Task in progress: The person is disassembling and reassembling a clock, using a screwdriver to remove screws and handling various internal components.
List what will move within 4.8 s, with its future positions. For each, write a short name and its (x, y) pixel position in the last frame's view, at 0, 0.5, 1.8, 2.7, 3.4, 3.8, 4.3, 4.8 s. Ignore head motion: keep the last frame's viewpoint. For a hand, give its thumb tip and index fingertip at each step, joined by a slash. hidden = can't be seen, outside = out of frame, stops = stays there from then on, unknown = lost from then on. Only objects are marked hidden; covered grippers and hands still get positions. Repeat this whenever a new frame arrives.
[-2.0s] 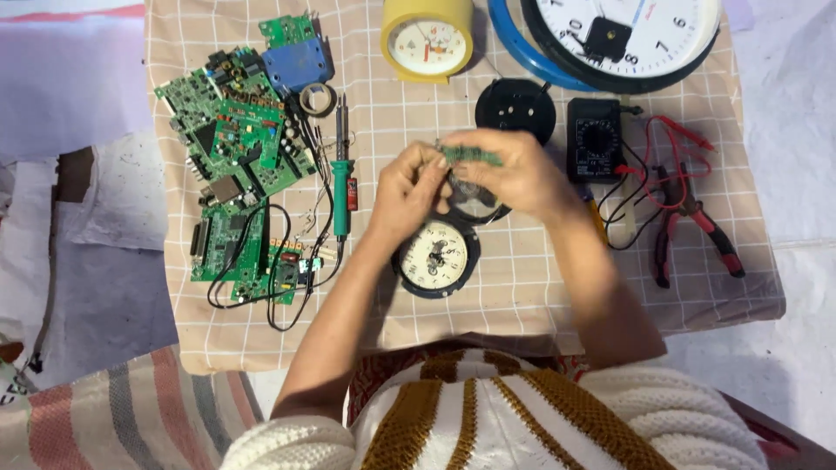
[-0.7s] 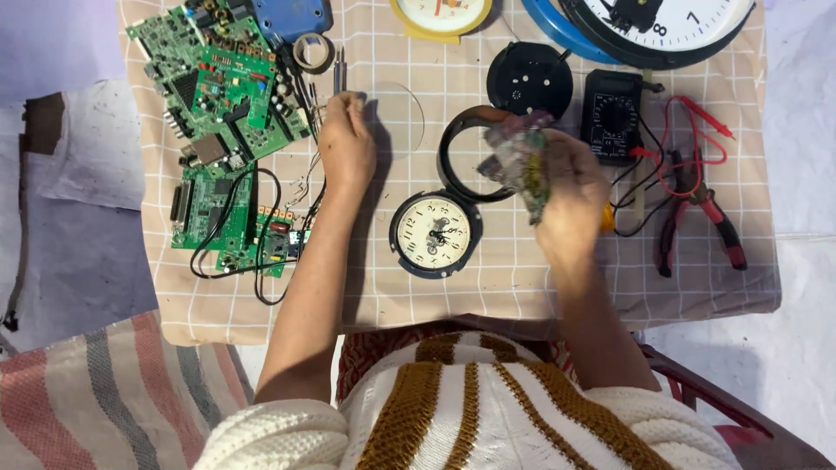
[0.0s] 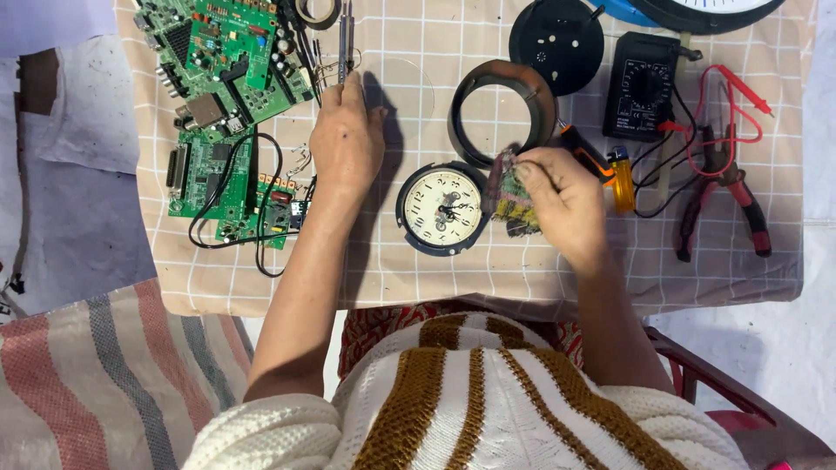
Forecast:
small clock dial with black backing and movement: (443, 209) (440, 210) (468, 190) (451, 178) (457, 160) (446, 169) (465, 171) (474, 186)
dark patterned cleaning cloth: (509, 193) (485, 201) (521, 203) (531, 229) (505, 181) (558, 196) (713, 198) (702, 189)
left hand: (374, 110)/(354, 79) (431, 194)/(422, 187) (429, 183)/(430, 172) (405, 171)/(406, 157) (456, 158)/(466, 160) (455, 172)/(460, 179) (469, 187)/(477, 182) (429, 161)/(438, 146)
right hand: (521, 171)/(515, 164) (469, 211)/(485, 172) (518, 180)/(511, 149) (513, 209)/(517, 190) (498, 176)/(508, 152) (570, 174)/(577, 154) (614, 185)/(623, 159) (493, 204)/(500, 158)

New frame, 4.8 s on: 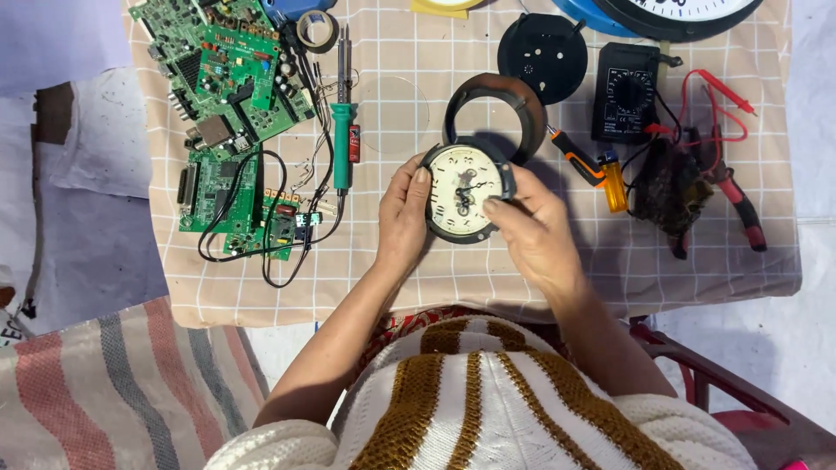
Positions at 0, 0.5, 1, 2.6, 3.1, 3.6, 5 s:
small clock dial with black backing and movement: (465, 191) (471, 193) (444, 207) (421, 185) (411, 181) stops
clear round clock glass: (393, 114) (393, 114) (393, 114) hidden hidden hidden (497, 133)
left hand: (422, 169)/(430, 155) (435, 185)/(450, 183) (406, 187)/(422, 199) (407, 152)/(389, 142) (746, 409)/(695, 306) (716, 418)/(663, 403) (483, 256)/(483, 249)
right hand: (483, 205)/(488, 162) (503, 192)/(496, 163) (498, 168)/(494, 153) unknown

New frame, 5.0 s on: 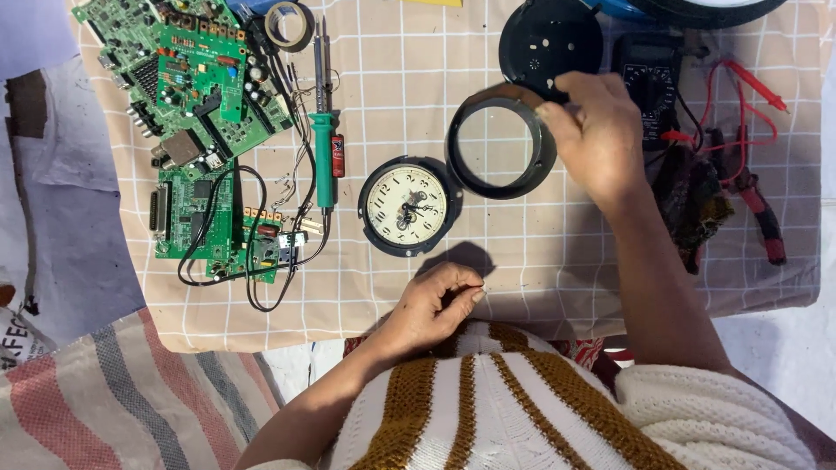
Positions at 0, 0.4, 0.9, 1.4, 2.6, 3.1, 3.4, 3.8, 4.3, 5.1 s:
black ring-shaped clock housing: (502, 141) (514, 144) (485, 275) (444, 348) (455, 325) (463, 317) (469, 308) (459, 301) (251, 267) (273, 260)
clear round clock glass: (498, 145) (507, 146) (476, 261) (445, 329) (452, 307) (460, 304) (465, 296) (455, 288) (262, 267) (278, 262)
left hand: (480, 289)/(480, 282) (469, 279)/(465, 265) (361, 241)/(476, 197) (331, 289)/(450, 239) (373, 319)/(467, 236) (372, 278)/(471, 247) (388, 274)/(489, 242) (372, 263)/(472, 239) (164, 300)/(249, 220) (186, 289)/(266, 217)
right hand: (545, 108)/(557, 84) (559, 125)/(559, 107) (539, 232)/(543, 212) (523, 314)/(539, 288) (482, 296)/(490, 260) (462, 320)/(482, 269) (458, 318)/(471, 255) (490, 288)/(486, 271) (441, 265)/(437, 221) (438, 220)/(431, 202)

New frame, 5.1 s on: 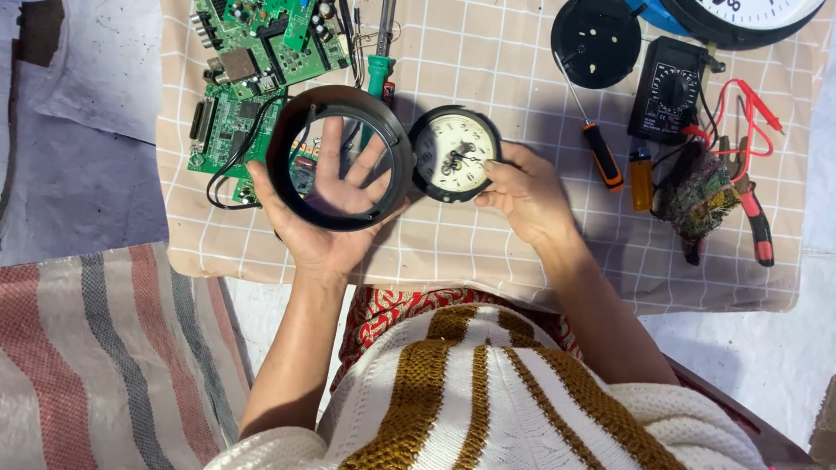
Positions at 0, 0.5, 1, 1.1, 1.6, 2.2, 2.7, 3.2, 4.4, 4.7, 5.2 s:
small clock dial with black backing and movement: (455, 154) (534, 144) (540, 159) (527, 165) (488, 183) (508, 219) (506, 236) (505, 233) (535, 234) (551, 239) (603, 228)
black ring-shaped clock housing: (340, 158) (403, 168) (452, 179) (460, 182) (476, 182) (498, 215) (498, 230) (497, 228) (514, 234) (513, 226) (498, 213)
clear round clock glass: (340, 164) (400, 174) (446, 184) (451, 188) hidden hidden hidden hidden hidden hidden (494, 212)
left hand: (250, 169)/(336, 119) (324, 163)/(401, 135) (383, 158)/(449, 147) (392, 158)/(459, 150) (403, 149)/(477, 158) (431, 169)/(502, 175) (444, 184)/(510, 196) (448, 177)/(513, 193) (472, 176)/(532, 196) (467, 174)/(535, 199) (435, 164)/(523, 175)
right hand: (483, 166)/(476, 153) (560, 171)/(567, 158) (559, 207)/(579, 171) (544, 219)/(563, 182) (504, 231)/(487, 223) (537, 224)/(510, 205) (521, 245)/(499, 207) (519, 244)/(494, 208) (545, 248)/(522, 213) (558, 256)/(536, 208) (609, 265)/(619, 205)

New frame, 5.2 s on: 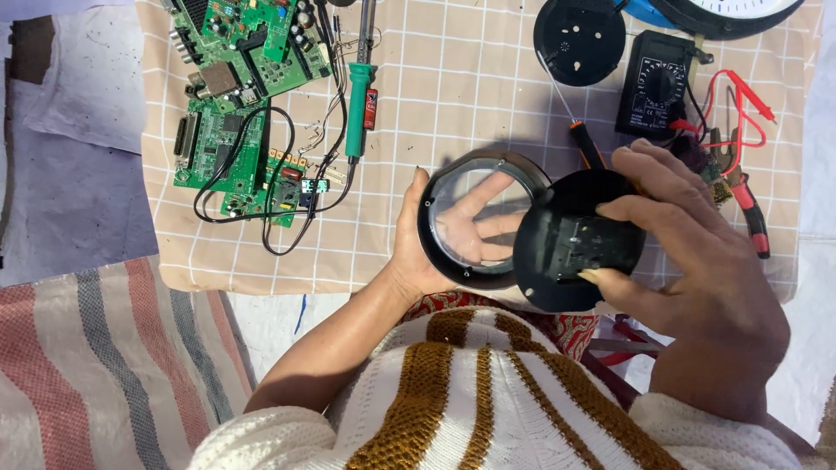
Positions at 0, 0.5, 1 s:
small clock dial with black backing and movement: (579, 242) (528, 255) (507, 258)
black ring-shaped clock housing: (485, 219) (495, 238) (499, 250)
clear round clock glass: (481, 218) (463, 226) hidden
left hand: (419, 173)/(509, 180) (442, 182)/(526, 208) (444, 188)/(519, 224)
right hand: (595, 272)/(602, 211) (541, 277)/(538, 220) (526, 276)/(512, 226)

